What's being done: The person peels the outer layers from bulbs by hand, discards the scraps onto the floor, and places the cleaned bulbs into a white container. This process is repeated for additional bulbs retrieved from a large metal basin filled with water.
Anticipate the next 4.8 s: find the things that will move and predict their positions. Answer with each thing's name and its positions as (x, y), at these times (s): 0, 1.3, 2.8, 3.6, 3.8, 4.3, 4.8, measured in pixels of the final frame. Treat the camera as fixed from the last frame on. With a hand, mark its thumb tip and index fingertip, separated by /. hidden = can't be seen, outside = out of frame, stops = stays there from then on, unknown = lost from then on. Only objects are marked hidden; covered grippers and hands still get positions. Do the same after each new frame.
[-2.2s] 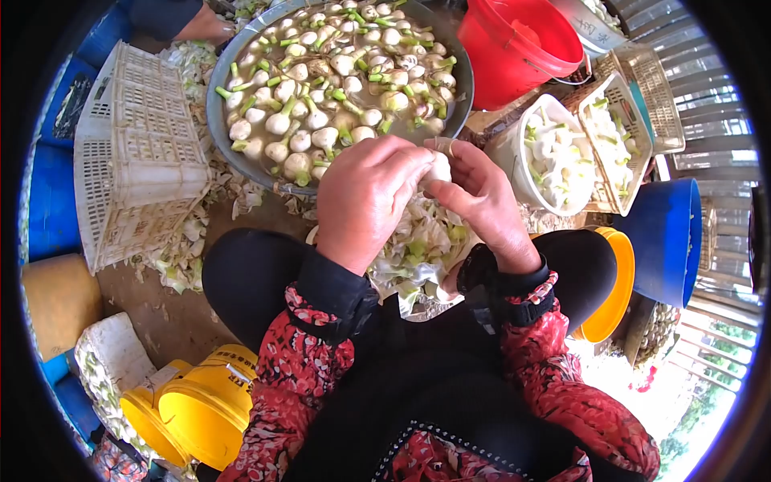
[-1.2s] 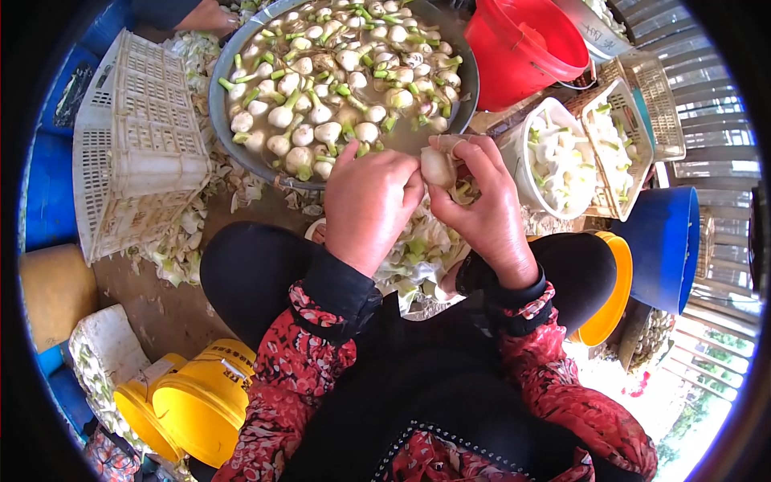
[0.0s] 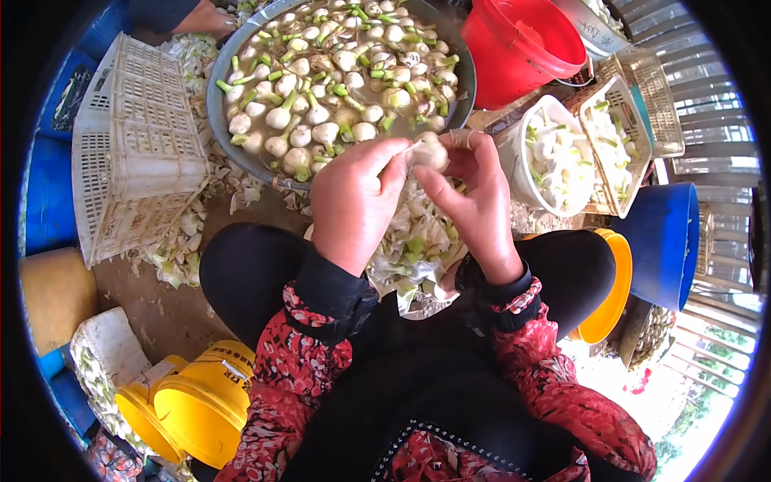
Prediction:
white garlic bulb with green stem: (429, 153) (463, 157) (469, 155) (539, 138) hidden hidden hidden
left hand: (405, 155)/(400, 141) (428, 187)/(424, 158) (453, 176)/(429, 149) (423, 224)/(437, 204) (399, 218)/(409, 214) (368, 190)/(374, 180) (393, 161)/(376, 109)
right hand: (424, 173)/(445, 143) (481, 151)/(485, 143) (495, 140)/(490, 155) (552, 140)/(526, 134) (411, 128)/(414, 110) (376, 144)/(383, 136) (438, 135)/(423, 119)

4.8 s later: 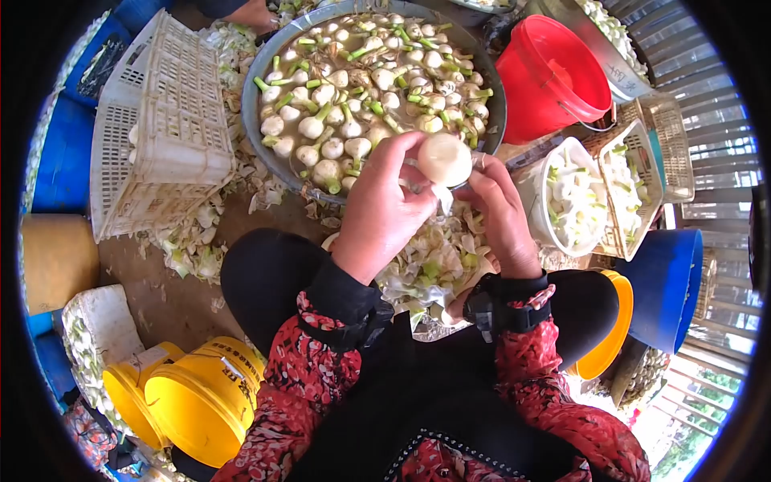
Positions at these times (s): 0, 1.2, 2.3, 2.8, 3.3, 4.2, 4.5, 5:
white garlic bulb with green stem: (443, 160) (497, 187) (485, 185) (533, 184) hidden hidden hidden hidden
large white garlic bulb with green stem: hidden hidden hidden hidden hidden (451, 163) (456, 182) (456, 189)
left hand: (432, 190)/(423, 138) (390, 158)/(389, 106) (440, 181)/(446, 167) (414, 161)/(419, 138) (397, 212)/(412, 216) (448, 195)/(434, 121) (410, 181)/(427, 157) (423, 180)/(421, 170)
right hand: (476, 171)/(462, 153) (521, 196)/(505, 158) (475, 203)/(490, 165) (557, 185)/(543, 157) (427, 162)/(446, 147) (468, 168)/(464, 142) (460, 192)/(472, 155) (457, 210)/(471, 166)

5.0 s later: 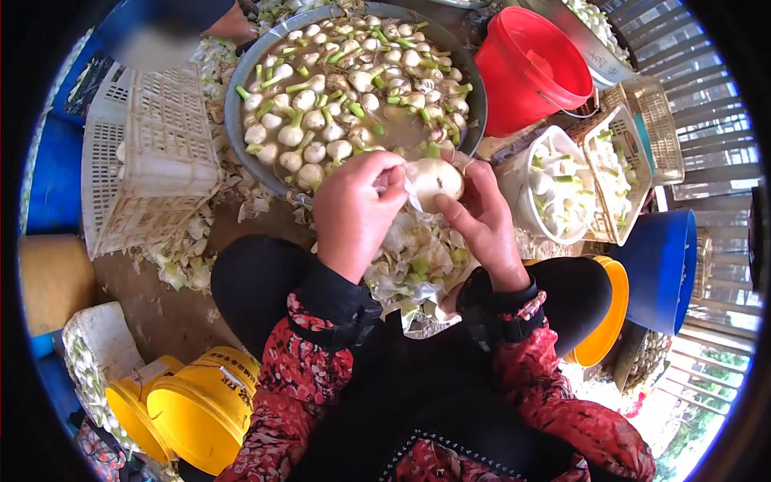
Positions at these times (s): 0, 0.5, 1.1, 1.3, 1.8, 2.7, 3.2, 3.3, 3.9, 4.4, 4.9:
large white garlic bulb with green stem: (434, 183) (475, 174) (451, 202) (451, 185) (458, 184) (515, 167) hidden hidden hidden hidden hidden
small white garlic bulb with green stem: hidden hidden hidden hidden hidden hidden hidden hidden (396, 166) (406, 172) (424, 189)
left hand: (400, 177)/(397, 166) (414, 171)/(404, 115) (418, 193)/(423, 172) (414, 181)/(419, 160) (410, 175)/(412, 160) (420, 229)/(449, 211) (416, 215)/(423, 185) (407, 202)/(391, 148) (385, 177)/(376, 156) (409, 186)/(405, 143) (403, 180)/(400, 175)
right hand: (437, 204)/(448, 159) (471, 191)/(485, 142) (451, 236)/(454, 165) (443, 225)/(456, 158) (446, 197)/(471, 166) (546, 179)/(505, 166) (519, 127)/(500, 111) (412, 207)/(408, 178) (405, 169)/(408, 164) (416, 175)/(418, 159) (427, 197)/(440, 172)

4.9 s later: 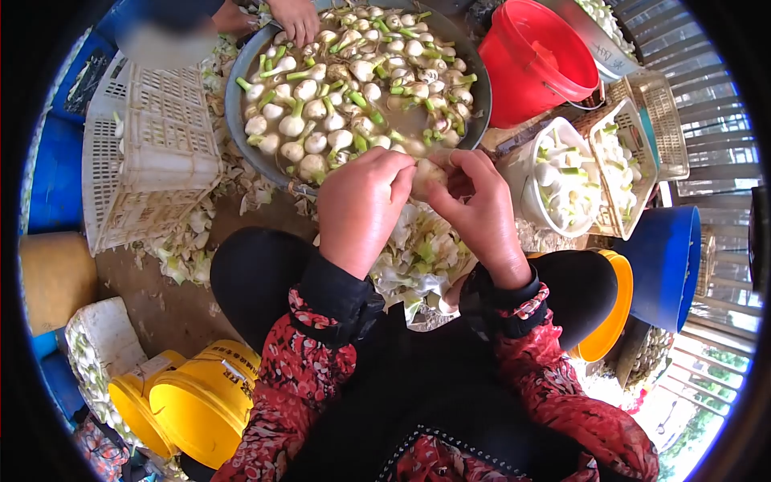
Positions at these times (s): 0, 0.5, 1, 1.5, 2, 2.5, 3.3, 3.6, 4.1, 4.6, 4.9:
small white garlic bulb with green stem: (428, 180) (460, 164) (445, 188) (455, 184) (453, 191) (460, 173) (541, 165) (571, 172) hidden hidden hidden
white garlic bulb with green stem: hidden hidden hidden hidden hidden hidden hidden hidden hidden (406, 143) (432, 178)
left hand: (406, 170)/(404, 165) (386, 144)/(378, 133) (421, 170)/(430, 157) (436, 186)/(445, 169) (426, 178)/(425, 172) (426, 168)/(428, 164) (409, 154)/(409, 148) (426, 244)/(427, 229) (417, 226)/(414, 221) (402, 190)/(395, 176) (416, 179)/(420, 152)
right hand: (431, 187)/(444, 162) (463, 167)/(463, 136) (442, 204)/(452, 164) (455, 193)/(450, 165) (456, 216)/(456, 165) (449, 192)/(470, 161) (560, 176)/(529, 163) (585, 184)/(560, 172) (417, 150)/(422, 137) (414, 127)/(421, 125) (443, 136)/(430, 148)

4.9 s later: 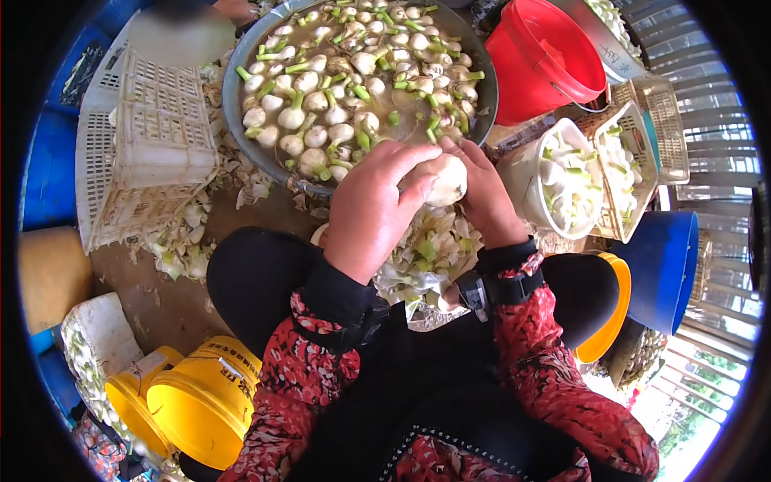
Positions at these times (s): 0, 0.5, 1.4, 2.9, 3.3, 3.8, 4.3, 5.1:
white garlic bulb with green stem: (441, 180) (445, 190) (475, 196) (504, 168) (668, 153) hidden hidden hidden
white garlic bulb with green stem: hidden hidden hidden hidden hidden hidden (430, 136) (478, 185)
left hand: (425, 181)/(430, 153) (428, 182)/(427, 169) (449, 193)/(463, 175) (371, 128)/(381, 118) (442, 231)/(443, 218) (416, 212)/(412, 193) (416, 169)/(418, 110) (434, 153)/(436, 138)
right hand: (453, 136)/(438, 147) (446, 193)/(458, 170) (463, 216)/(474, 163) (532, 183)/(496, 157) (642, 147)/(626, 132) (429, 128)/(440, 110) (479, 129)/(471, 132) (488, 190)/(474, 158)

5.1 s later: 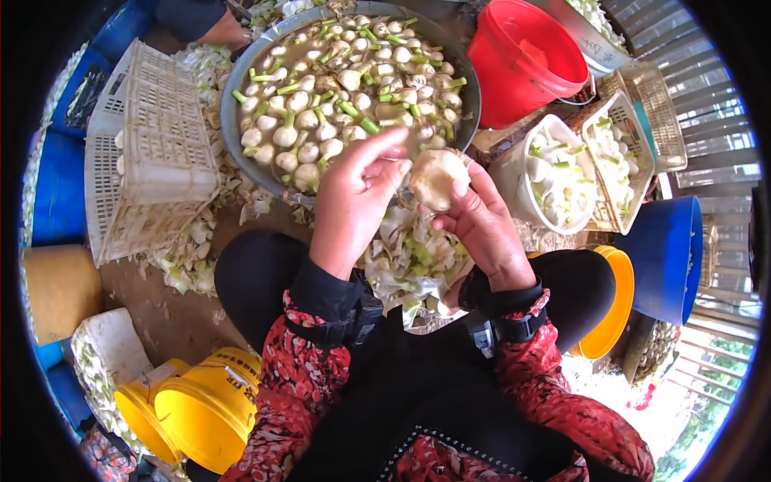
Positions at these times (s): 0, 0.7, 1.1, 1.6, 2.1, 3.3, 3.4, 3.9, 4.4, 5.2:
white garlic bulb with green stem: (438, 178) (438, 172) (446, 172) (440, 190) (465, 168) (646, 130) (636, 137) hidden hidden hidden
white garlic bulb with green stem: hidden hidden hidden hidden hidden hidden hidden (397, 166) (406, 161) (427, 188)
left hand: (402, 155)/(405, 142) (411, 168)/(410, 157) (426, 187)/(433, 148) (402, 159)/(404, 152) (404, 162)/(399, 154) (419, 234)/(409, 223) (417, 232)/(411, 223) (398, 207)/(392, 192) (405, 182)/(392, 138) (407, 181)/(407, 172)
right hand: (457, 185)/(446, 157) (449, 174)/(444, 149) (444, 190)/(453, 159) (433, 230)/(438, 171) (458, 185)/(477, 156) (627, 134)/(610, 123) (546, 102)/(539, 100) (405, 170)/(405, 158) (421, 165)/(426, 152) (425, 199)/(432, 166)

